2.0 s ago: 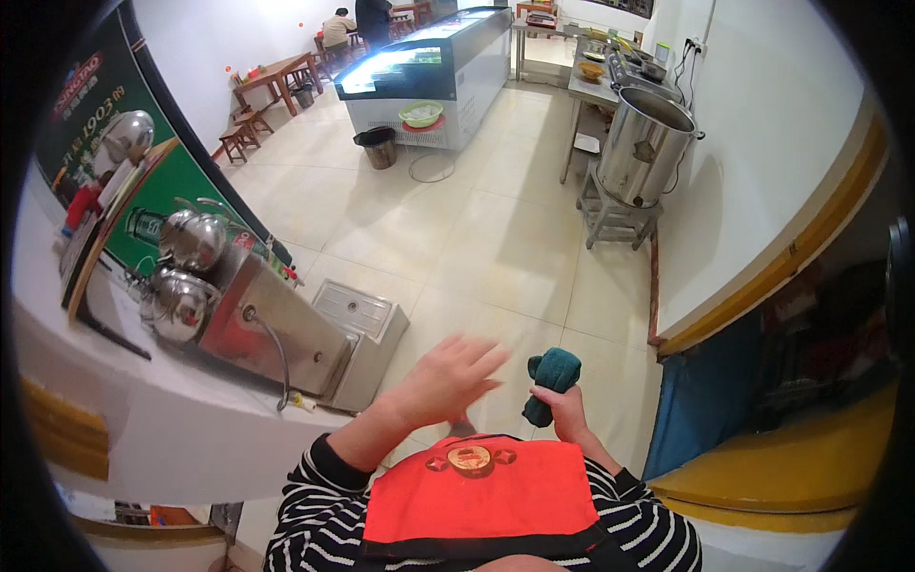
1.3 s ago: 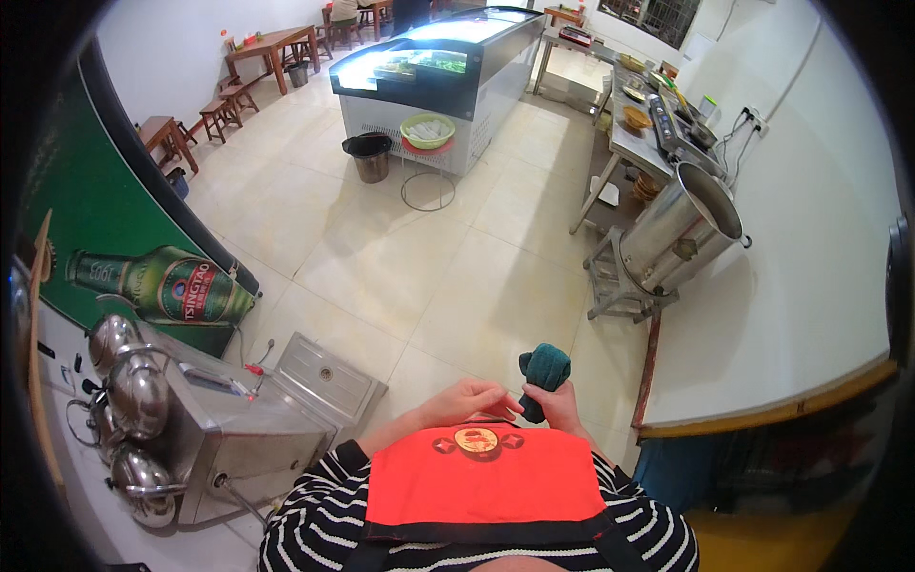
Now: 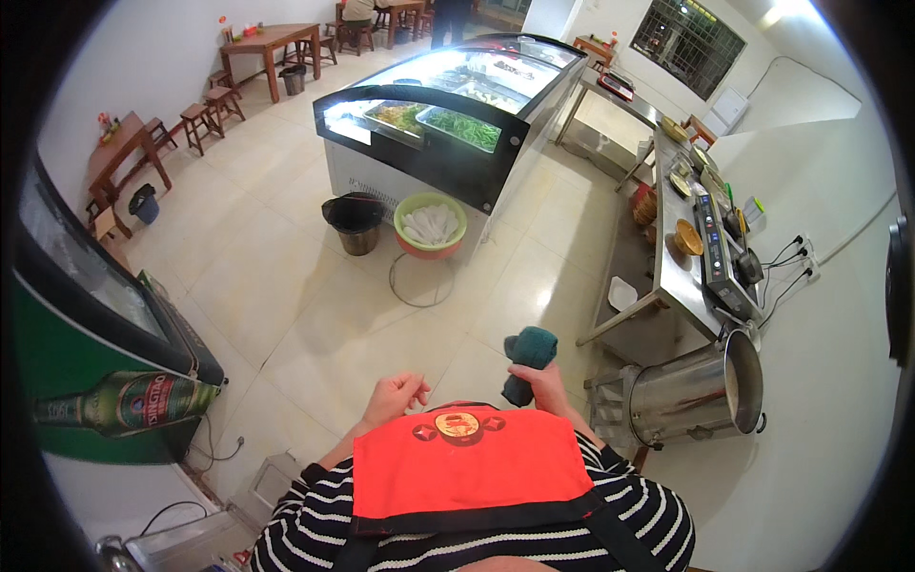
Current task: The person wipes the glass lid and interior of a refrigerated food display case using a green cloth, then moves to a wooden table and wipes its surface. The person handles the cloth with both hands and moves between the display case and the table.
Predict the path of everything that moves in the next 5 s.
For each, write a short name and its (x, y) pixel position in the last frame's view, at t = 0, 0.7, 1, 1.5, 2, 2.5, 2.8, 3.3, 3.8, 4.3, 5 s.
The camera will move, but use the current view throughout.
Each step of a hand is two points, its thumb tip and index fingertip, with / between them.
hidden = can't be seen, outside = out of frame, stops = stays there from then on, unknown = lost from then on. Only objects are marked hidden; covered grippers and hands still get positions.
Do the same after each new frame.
dark green cloth: (528, 359) (471, 261) (506, 237) (536, 209) (559, 194) (593, 186) (596, 161) (527, 100) (500, 101) (522, 73) (540, 73)
left hand: (418, 374)/(427, 392) (397, 275)/(408, 297) (455, 237)/(460, 252) (476, 201)/(477, 208) (498, 152)/(501, 153) (504, 121)/(505, 119) (509, 122)/(509, 120) (509, 121)/(509, 120) (519, 110)/(513, 107) (528, 118)/(507, 104) (528, 115)/(507, 102)
right hand: (512, 369)/(514, 350) (460, 269)/(460, 262) (496, 244)/(496, 243) (525, 212)/(525, 205) (550, 194)/(550, 191) (601, 175)/(583, 182) (601, 149)/(587, 158) (540, 103)/(527, 94) (513, 113)/(501, 102) (527, 75)/(519, 68) (545, 75)/(535, 69)

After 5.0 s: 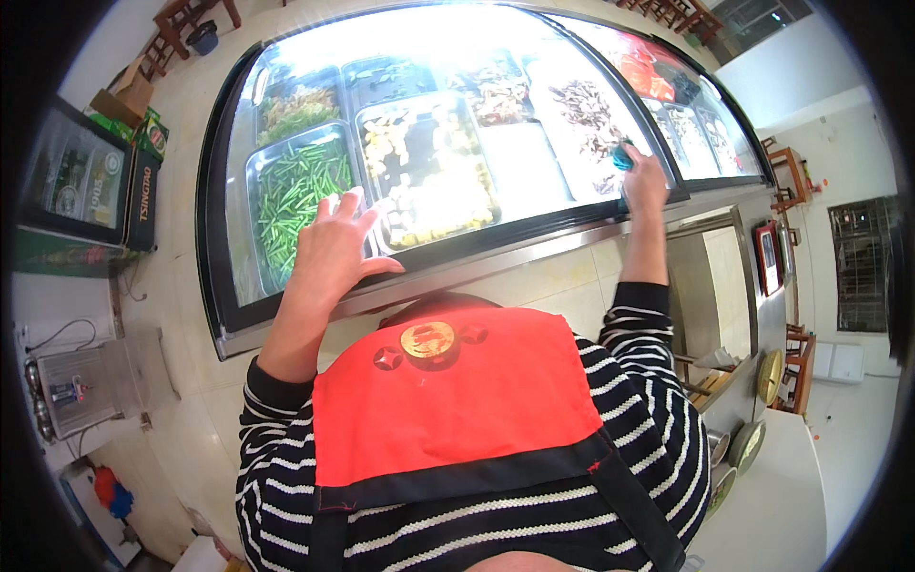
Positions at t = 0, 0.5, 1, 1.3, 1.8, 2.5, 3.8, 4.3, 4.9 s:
dark green cloth: (623, 156) (615, 163) (569, 168) (630, 129) (466, 105) (290, 145) (392, 210) (430, 167) (521, 118)
left hand: (391, 268)/(377, 207) (378, 273)/(367, 206) (373, 276)/(366, 212) (325, 289)/(309, 245) (291, 302)/(259, 270) (266, 294)/(260, 293) (264, 265)/(253, 254) (388, 270)/(374, 229) (321, 267)/(305, 239)
right hand: (627, 168)/(620, 142) (627, 182)/(613, 155) (587, 188)/(564, 162) (640, 138)/(634, 118) (472, 110)/(460, 89) (307, 148)/(281, 147) (426, 225)/(388, 212) (456, 188)/(423, 176) (539, 140)/(518, 122)

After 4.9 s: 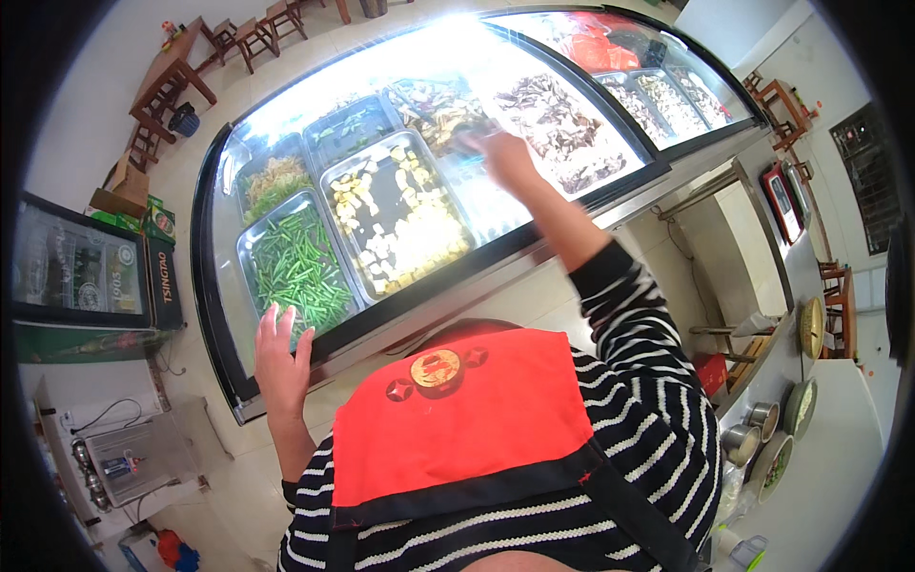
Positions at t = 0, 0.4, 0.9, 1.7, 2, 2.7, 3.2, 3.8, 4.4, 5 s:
dark green cloth: (470, 139) (434, 107) (463, 158) (242, 435) (244, 495) (248, 569) outside outside outside (142, 548)
left hand: (310, 331)/(292, 309) (301, 340)/(284, 321) (258, 390)/(249, 374) (251, 464)/(248, 439) (229, 500)/(231, 478) outside/(244, 561) outside outside outside (139, 547)/(140, 543)
right hand: (495, 155)/(469, 143) (453, 113)/(429, 101) (477, 169)/(453, 144) (240, 437)/(229, 430) (243, 494)/(236, 487) (233, 558)/(232, 558) outside outside outside (142, 550)/(145, 549)

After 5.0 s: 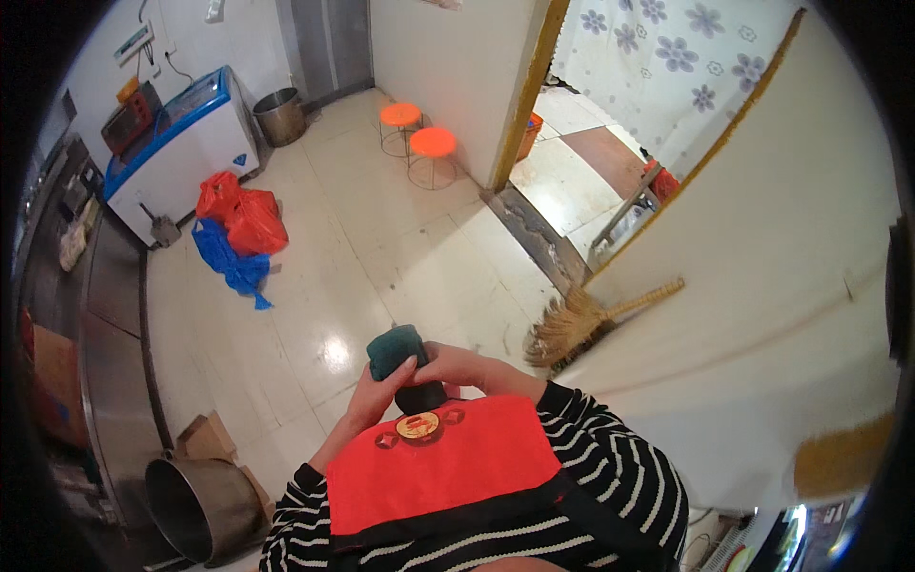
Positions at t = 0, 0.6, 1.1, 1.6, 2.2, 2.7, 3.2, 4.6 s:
dark green cloth: (405, 366) (381, 190) (378, 117) (385, 62) (387, 46) (389, 52) (396, 53) (376, 57)
left hand: (409, 357)/(408, 342) (374, 171)/(390, 179) (378, 100)/(386, 112) (383, 60)/(388, 67) (385, 44)/(393, 52) (384, 49)/(391, 57) (394, 56)/(391, 65) (381, 52)/(380, 60)
right hand: (408, 380)/(393, 369) (420, 201)/(417, 197) (376, 113)/(374, 121) (386, 52)/(382, 59) (388, 37)/(384, 44) (391, 45)/(391, 51) (402, 46)/(407, 53) (373, 56)/(373, 61)

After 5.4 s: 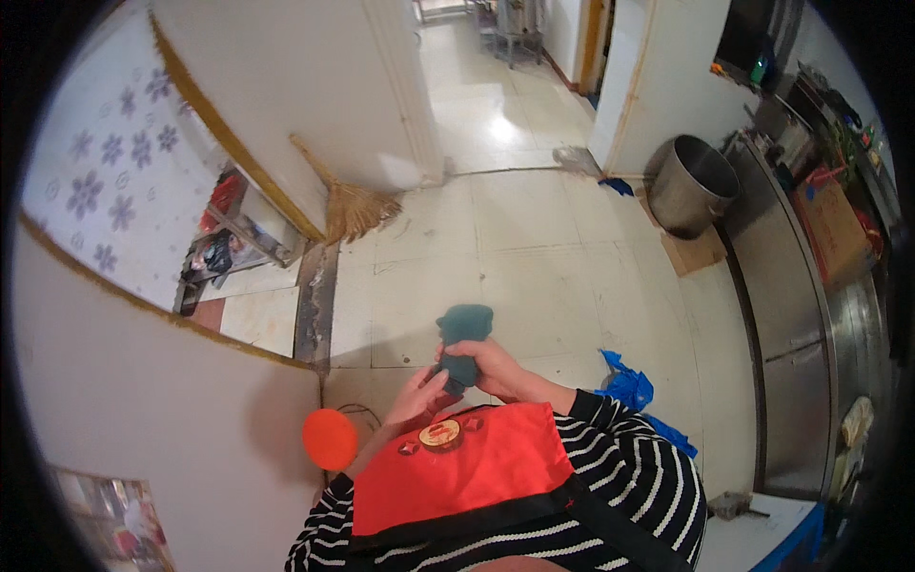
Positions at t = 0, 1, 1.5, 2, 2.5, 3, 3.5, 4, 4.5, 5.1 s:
dark green cloth: (462, 345) (554, 161) (550, 98) (541, 61) (536, 55) (507, 36) (501, 29) (473, 18) (457, 11) (448, 4)
left hand: (443, 370)/(455, 363) (480, 174)/(486, 179) (494, 115)/(498, 121) (484, 79)/(489, 85) (486, 51)/(491, 54) (480, 34)/(484, 37) (461, 22)/(467, 24) (443, 19)/(451, 22) (433, 11)/(440, 14) (419, 7)/(427, 10)
right hand: (452, 348)/(442, 332) (545, 154)/(542, 155) (541, 95)/(540, 100) (534, 61)/(535, 64) (529, 54)/(532, 56) (506, 38)/(503, 34) (498, 30)/(498, 30) (471, 16)/(471, 18) (455, 9)/(454, 12) (447, 4)/(446, 5)

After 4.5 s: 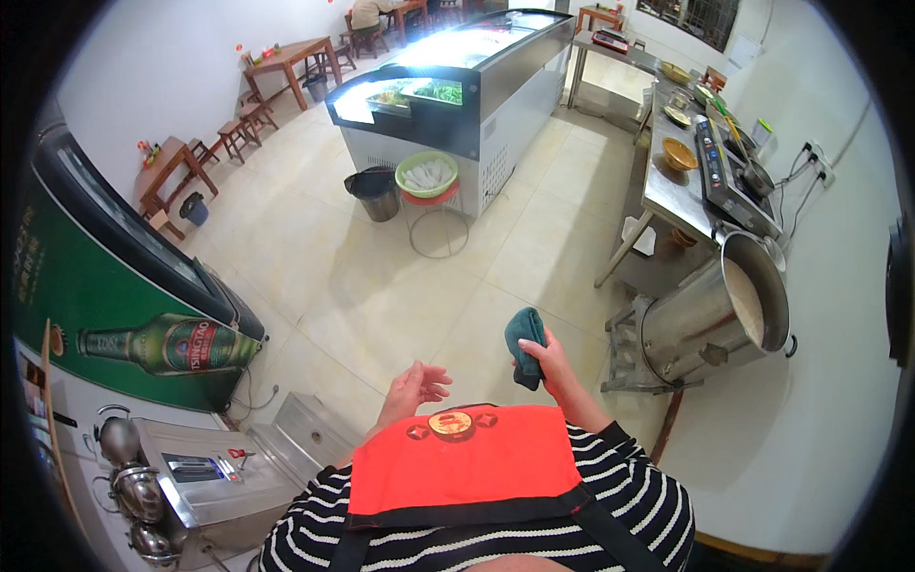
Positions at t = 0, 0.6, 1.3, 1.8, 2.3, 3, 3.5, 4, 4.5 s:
dark green cloth: (526, 345) (554, 232) (580, 147) (533, 72) (435, 62) (474, 41) (400, 83) (399, 75) (475, 41)
left hand: (412, 361)/(438, 372) (453, 212)/(473, 233) (495, 97)/(498, 96) (478, 73)/(476, 69) (483, 79)/(472, 76) (474, 83)/(468, 79) (478, 83)/(469, 76) (479, 82)/(467, 77) (446, 80)/(416, 78)
right hand: (521, 343)/(523, 329) (550, 230)/(552, 219) (577, 142)/(577, 139) (536, 77)/(529, 65) (450, 66)/(433, 63) (472, 39)/(473, 40) (412, 80)/(399, 82) (407, 73)/(397, 74) (470, 40)/(469, 41)

